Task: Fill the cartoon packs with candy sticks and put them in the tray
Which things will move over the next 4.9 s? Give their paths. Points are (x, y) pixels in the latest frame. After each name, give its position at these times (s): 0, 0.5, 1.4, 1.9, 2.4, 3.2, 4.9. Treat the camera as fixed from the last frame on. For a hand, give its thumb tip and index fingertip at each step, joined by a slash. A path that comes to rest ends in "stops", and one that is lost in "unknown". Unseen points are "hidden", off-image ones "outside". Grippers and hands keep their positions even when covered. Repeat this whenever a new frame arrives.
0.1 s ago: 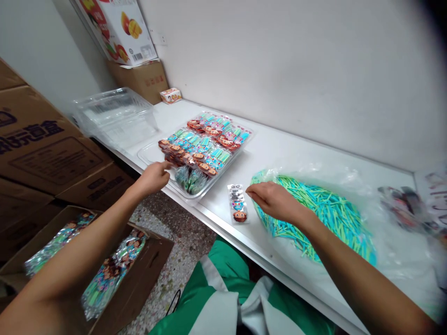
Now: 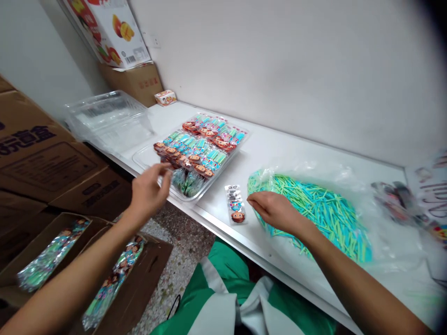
cartoon monkey pack: (235, 205) (237, 203) (303, 253) (298, 252) (311, 273) (321, 221) (318, 226)
bunch of blue-green candy sticks: hidden hidden hidden hidden (327, 231) (330, 219) (343, 222)
left hand: (173, 179)/(175, 168) (234, 196)/(226, 190) (312, 228)/(307, 225) (325, 250)/(315, 253) (318, 278)/(313, 284) (353, 227)/(346, 232) (339, 218)/(328, 218)
right hand: (252, 201)/(249, 203) (288, 233)/(278, 230) (301, 242)/(298, 250) (349, 254)/(351, 260) (324, 229)/(327, 235) (334, 221)/(332, 220) (343, 226)/(341, 236)

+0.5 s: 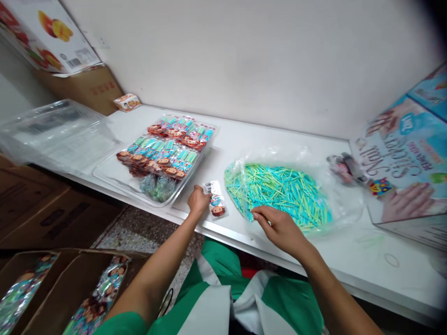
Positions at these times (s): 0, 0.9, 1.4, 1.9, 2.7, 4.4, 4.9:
cartoon monkey pack: (215, 199) (271, 230) (269, 231) (283, 246) (286, 199) (280, 204) (280, 200)
bunch of blue-green candy sticks: hidden hidden hidden (296, 206) (294, 195) (301, 195) (287, 203)
left hand: (211, 193)/(203, 190) (275, 206)/(273, 205) (290, 223)/(284, 228) (289, 249)/(286, 256) (306, 198)/(304, 203) (295, 193)/(289, 194) (289, 191)/(284, 196)
right hand: (257, 216)/(250, 216) (269, 221)/(269, 229) (313, 221)/(315, 226) (293, 205)/(296, 209) (297, 196)/(296, 196) (300, 198)/(301, 208) (290, 209)/(289, 208)

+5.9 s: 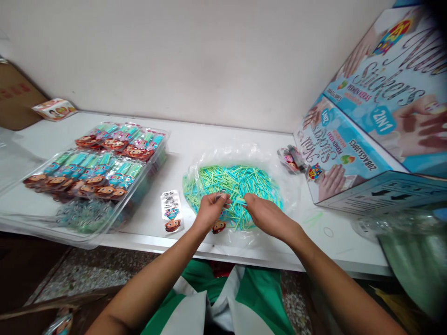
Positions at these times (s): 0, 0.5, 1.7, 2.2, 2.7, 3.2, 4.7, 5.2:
cartoon monkey pack: (221, 213) (225, 219) (224, 207) (219, 216) (227, 240) (225, 240) (227, 246) (227, 247)
bunch of blue-green candy sticks: (239, 202) (251, 190) (236, 204) (236, 212) (236, 212) (231, 207) (235, 217) (236, 222)
left hand: (230, 194)/(231, 197) (235, 198)/(235, 202) (234, 207)/(231, 215) (236, 217)/(238, 218) (248, 221)/(245, 222) (237, 213)/(238, 217) (238, 217)/(242, 223) (241, 218)/(242, 225)
right hand: (246, 206)/(247, 208) (248, 187)/(251, 199) (240, 209)/(246, 210) (246, 217)/(235, 205) (229, 194)/(230, 200) (236, 204)/(236, 206) (239, 206)/(238, 206) (237, 206)/(234, 203)

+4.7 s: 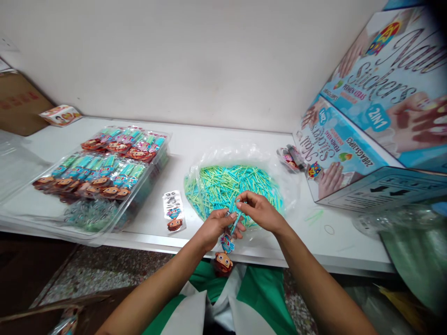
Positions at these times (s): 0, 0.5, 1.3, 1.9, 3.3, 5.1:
cartoon monkey pack: (228, 242) (227, 242) (226, 240) (223, 237) (222, 235) (51, 189)
bunch of blue-green candy sticks: (235, 214) (236, 218) (236, 221) (226, 208) (229, 207) hidden
left hand: (238, 213)/(242, 220) (240, 215)/(242, 222) (240, 216)/(242, 221) (231, 219)/(233, 218) (236, 224)/(235, 223) (43, 197)/(40, 195)
right hand: (238, 204)/(238, 204) (237, 203)/(233, 200) (236, 204)/(232, 206) (247, 197)/(245, 194) (237, 198)/(233, 193) (226, 210)/(223, 199)

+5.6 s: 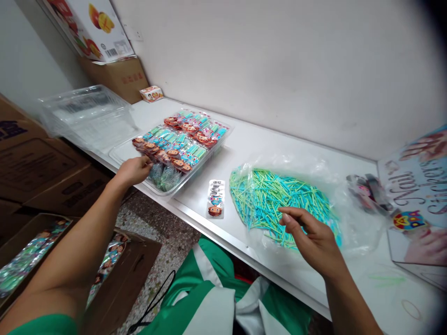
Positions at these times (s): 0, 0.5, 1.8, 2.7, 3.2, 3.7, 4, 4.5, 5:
cartoon monkey pack: (216, 199) (216, 199) (252, 233) (261, 237) (263, 197) (278, 197) (285, 210) (269, 221) (272, 213)
bunch of blue-green candy sticks: hidden hidden hidden hidden (309, 214) (309, 207) (306, 207) (307, 211) (287, 213)
left hand: (153, 164)/(148, 166) (170, 168)/(171, 168) (277, 218)/(276, 219) (288, 220)/(285, 221) (287, 186)/(284, 185) (299, 188)/(299, 188) (297, 201)/(301, 204) (295, 209)/(289, 212) (288, 207)/(287, 211)
right hand: (286, 220)/(280, 212) (290, 223)/(284, 215) (273, 232)/(270, 239) (303, 211)/(303, 220) (306, 216)/(307, 221) (306, 209)/(302, 214) (315, 201)/(292, 200) (303, 217)/(304, 222) (305, 223)/(298, 220)

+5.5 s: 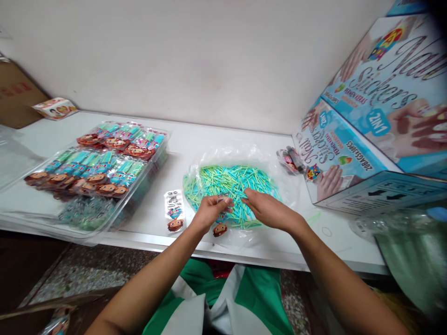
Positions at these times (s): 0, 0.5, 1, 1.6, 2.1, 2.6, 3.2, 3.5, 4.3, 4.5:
cartoon monkey pack: (222, 217) (222, 212) (222, 207) (222, 207) (226, 209) (225, 206) (225, 207) (225, 211) stops
bunch of blue-green candy sticks: (244, 197) (236, 202) (234, 204) (235, 205) (235, 207) (236, 201) (236, 204) (236, 209) stops
right hand: (244, 202)/(247, 205) (238, 209)/(244, 211) (238, 210)/(244, 212) (240, 212)/(243, 212) (241, 213)/(244, 212) (238, 206)/(244, 208) (238, 211)/(245, 213) (239, 215)/(245, 217) (237, 215)/(249, 219) (237, 216)/(252, 220)

